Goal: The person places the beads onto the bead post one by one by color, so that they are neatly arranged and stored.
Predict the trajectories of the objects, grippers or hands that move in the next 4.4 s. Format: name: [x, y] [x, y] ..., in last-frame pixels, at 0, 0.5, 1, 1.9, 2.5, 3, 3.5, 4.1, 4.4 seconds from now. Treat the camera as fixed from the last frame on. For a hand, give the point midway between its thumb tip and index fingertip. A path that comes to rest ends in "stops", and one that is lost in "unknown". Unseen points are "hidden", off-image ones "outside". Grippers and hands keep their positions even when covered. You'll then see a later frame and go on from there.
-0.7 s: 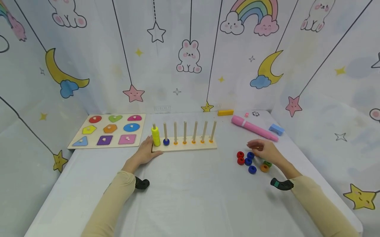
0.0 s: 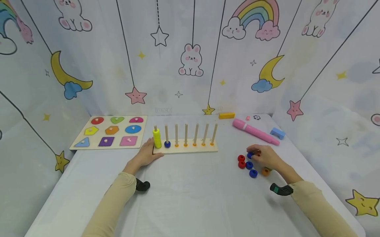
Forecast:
blue bead: [250, 155] [233, 131] [204, 115] [166, 124] [167, 141] stops
right hand: [251, 154] [232, 129] [203, 113] [164, 123] [178, 116] [213, 112] [238, 123] [254, 142] [254, 157]

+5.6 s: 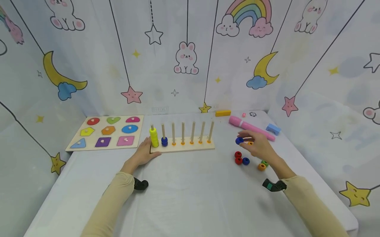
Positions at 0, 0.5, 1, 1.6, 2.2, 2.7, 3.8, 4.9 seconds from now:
blue bead: [239, 140] [208, 118] [177, 118] [162, 123] [164, 137] stops
right hand: [240, 140] [208, 117] [177, 116] [161, 121] [171, 116] [201, 110] [259, 134] [248, 161]

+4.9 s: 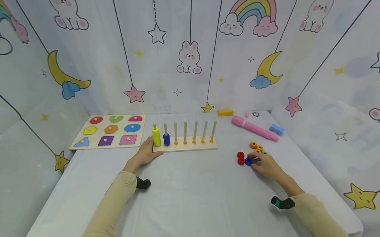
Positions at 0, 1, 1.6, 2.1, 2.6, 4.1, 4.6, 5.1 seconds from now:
blue bead: [249, 161] [232, 135] [192, 116] [168, 120] [165, 125] [166, 132] stops
right hand: [251, 161] [233, 133] [192, 115] [168, 119] [163, 121] [234, 133] [237, 151] [242, 153]

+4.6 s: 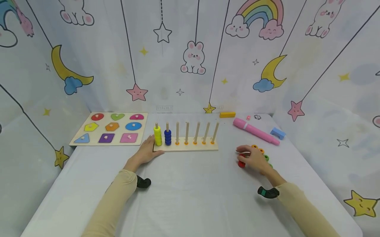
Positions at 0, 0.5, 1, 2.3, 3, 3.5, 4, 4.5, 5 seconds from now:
red bead: [241, 157] [241, 158] [239, 145] [178, 122] [177, 142] stops
right hand: [239, 153] [244, 156] [238, 144] [176, 120] [194, 115] [227, 124] [235, 152] [240, 165] [240, 167]

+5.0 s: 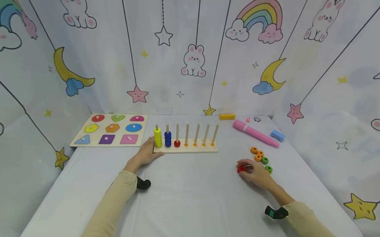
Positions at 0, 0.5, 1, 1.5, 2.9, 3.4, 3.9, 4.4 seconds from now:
red bead: [240, 169] [220, 146] [191, 124] [178, 121] [177, 140] stops
right hand: [240, 168] [219, 145] [190, 123] [176, 120] [231, 122] [249, 141] [254, 149] [250, 142]

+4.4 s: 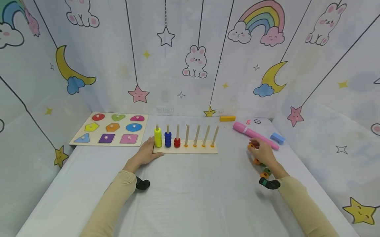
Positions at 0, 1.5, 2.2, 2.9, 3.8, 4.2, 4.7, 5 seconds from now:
orange bead: [251, 146] [188, 128] [186, 144] stops
orange bead: [256, 161] [256, 161] [256, 161] [256, 161] [257, 159] [248, 147] [223, 120] [204, 121]
right hand: [250, 144] [187, 121] [219, 118] [258, 143] [257, 157] [248, 144] [224, 120] [205, 118]

